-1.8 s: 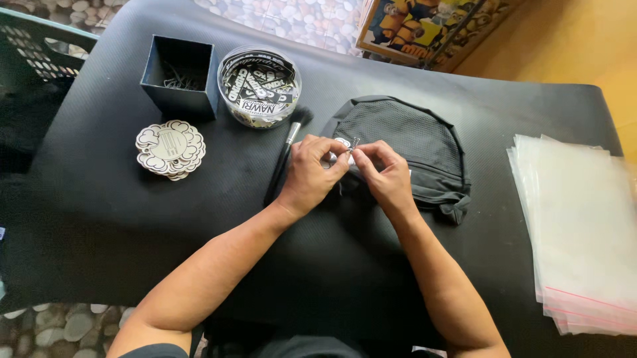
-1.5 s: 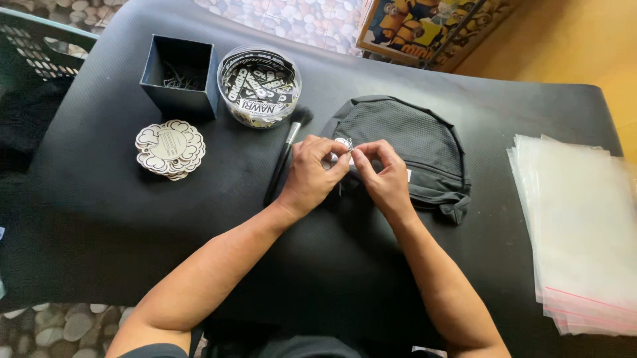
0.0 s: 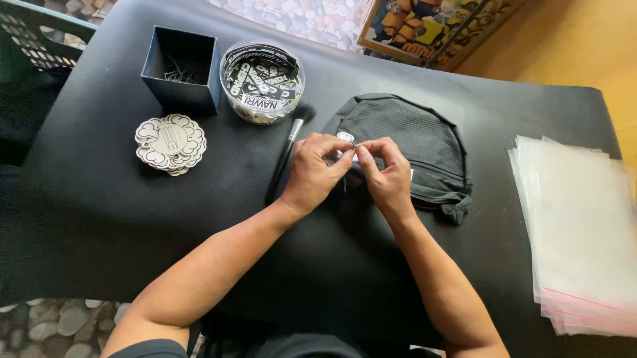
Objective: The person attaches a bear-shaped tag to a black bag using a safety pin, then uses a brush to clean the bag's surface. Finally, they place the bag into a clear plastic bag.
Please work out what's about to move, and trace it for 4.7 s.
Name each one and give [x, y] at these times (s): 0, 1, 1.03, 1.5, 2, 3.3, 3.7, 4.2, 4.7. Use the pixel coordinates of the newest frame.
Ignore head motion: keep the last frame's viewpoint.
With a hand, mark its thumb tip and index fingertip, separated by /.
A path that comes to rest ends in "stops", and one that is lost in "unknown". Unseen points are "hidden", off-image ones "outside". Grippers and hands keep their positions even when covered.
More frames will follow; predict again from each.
bear-shaped paper tag: [342, 146] [348, 146] [348, 147] [342, 151] [339, 160] stops
right hand: [359, 148]/[360, 147] [359, 150]/[361, 145] [359, 150]/[361, 145] [360, 153]/[363, 150] [365, 152]/[367, 152] stops

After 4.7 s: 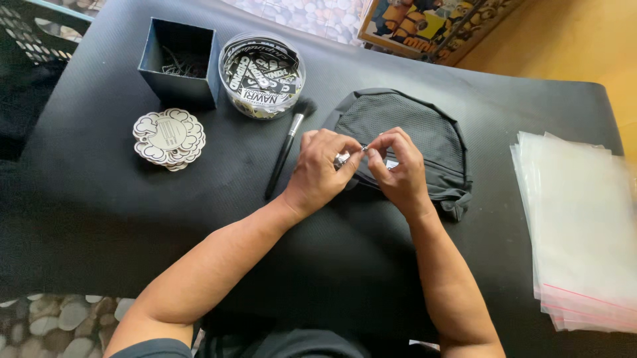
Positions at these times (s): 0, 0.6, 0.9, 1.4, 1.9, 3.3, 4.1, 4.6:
bear-shaped paper tag: [340, 157] [338, 148] [339, 144] [337, 142] [339, 142] [336, 155] [334, 155] [340, 154]
right hand: [369, 147]/[372, 147] [367, 147]/[369, 147] [368, 146]/[369, 148] [374, 145]/[371, 142] [370, 147]/[373, 149] [376, 143]/[371, 138] [348, 159]/[348, 139] [346, 157]/[346, 138]

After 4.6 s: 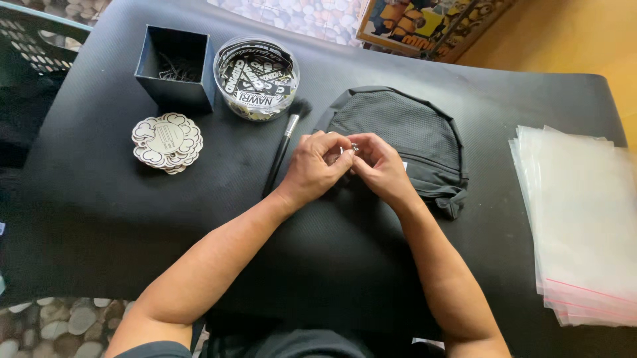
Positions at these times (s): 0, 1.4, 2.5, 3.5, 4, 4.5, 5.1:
bear-shaped paper tag: [335, 153] [346, 124] [342, 130] [339, 131] [338, 135] [342, 144] [342, 144]
black makeup brush: [284, 144] [284, 144] [284, 144] [284, 144] [284, 144] [295, 123] [303, 130]
small safety pin: [354, 148] [335, 155] [340, 146] [343, 148] [344, 149] [330, 165] [330, 165]
left hand: [351, 153]/[350, 152] [331, 127]/[330, 119] [337, 150]/[335, 145] [346, 151]/[338, 150] [345, 154]/[339, 151] [311, 127]/[303, 123] [307, 124]/[296, 106]
right hand: [342, 156]/[341, 138] [363, 143]/[369, 131] [342, 151]/[344, 144] [347, 146]/[349, 146] [348, 146]/[349, 146] [397, 125]/[398, 122] [367, 145]/[369, 120]

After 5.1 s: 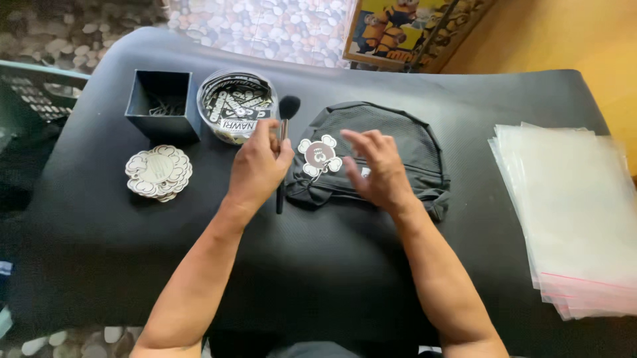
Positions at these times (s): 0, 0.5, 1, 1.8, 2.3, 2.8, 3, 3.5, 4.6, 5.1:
bear-shaped paper tag: [318, 155] [318, 155] [318, 155] [318, 155] [318, 155] [318, 155] [318, 155] [318, 155] [303, 143] [307, 145]
black makeup brush: [283, 149] [396, 129] [404, 104] [375, 123] [431, 116] [467, 142] [466, 122] [451, 121] [366, 139] [354, 148]
left hand: [287, 143]/[276, 128] [379, 123]/[364, 115] [324, 126]/[315, 118] [332, 131]/[327, 125] [332, 128]/[326, 123] [329, 129]/[327, 118] [329, 129]/[326, 118] [334, 134]/[327, 116] [313, 158]/[314, 119] [320, 159]/[317, 119]
right hand: [345, 158]/[342, 134] [388, 136]/[390, 123] [406, 101]/[402, 99] [377, 129]/[376, 119] [436, 108]/[436, 113] [471, 115]/[470, 133] [470, 105]/[466, 124] [457, 107]/[451, 121] [366, 137]/[364, 132] [355, 148]/[348, 144]

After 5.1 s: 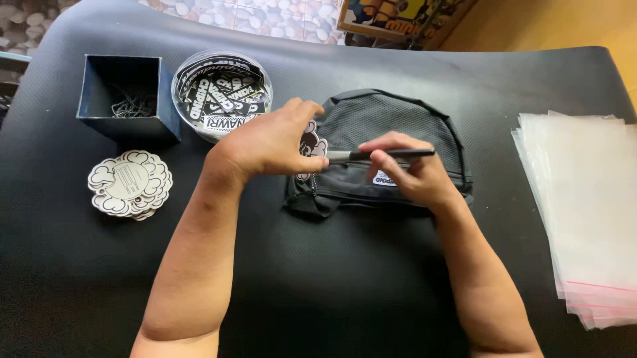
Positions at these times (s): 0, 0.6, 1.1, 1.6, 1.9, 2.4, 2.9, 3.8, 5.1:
bear-shaped paper tag: [311, 147] [331, 152] stops
black makeup brush: [370, 155] [422, 156] [491, 136] [442, 117] [448, 105] [405, 131] [406, 161] [488, 147] [479, 117]
left hand: [328, 165]/[321, 113] [335, 169]/[333, 127] [337, 170]/[334, 126] [334, 145]/[321, 114] [328, 146]/[320, 120] [327, 148]/[319, 127] [325, 148]/[319, 124] [327, 149]/[318, 128] [324, 141]/[321, 116]
right hand: [371, 153]/[362, 148] [419, 132]/[415, 157] [495, 105]/[493, 130] [434, 112]/[435, 107] [439, 109]/[440, 96] [398, 131]/[392, 124] [403, 157]/[396, 163] [479, 127]/[488, 143] [493, 97]/[481, 112]

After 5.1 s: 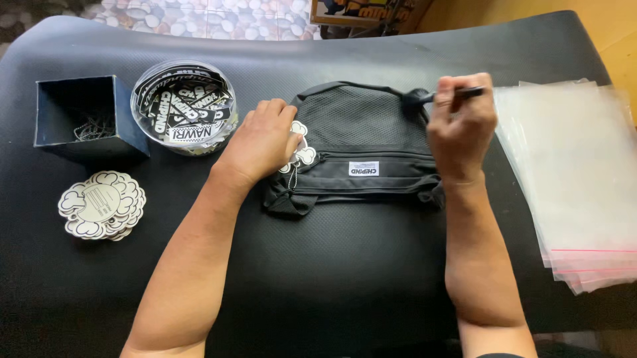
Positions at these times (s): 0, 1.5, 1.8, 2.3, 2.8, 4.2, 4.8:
bear-shaped paper tag: [299, 148] [294, 138] [290, 92] hidden hidden hidden hidden
black zippered bag: [358, 148] [361, 142] [379, 81] [366, 161] [353, 176] stops
black makeup brush: [442, 96] [439, 110] [496, 88] [493, 127] [467, 102] [350, 179] [341, 168]
left hand: [298, 138]/[293, 113] [294, 137]/[282, 117] [290, 91]/[284, 76] [270, 176]/[286, 163] [300, 154]/[298, 144] [285, 163]/[296, 155] [296, 160]/[293, 158]
right hand: [452, 75]/[444, 91] [424, 130]/[429, 127] [460, 94]/[478, 80] [503, 159]/[479, 135] [488, 80]/[459, 86] [356, 166]/[345, 176] [347, 164]/[335, 162]

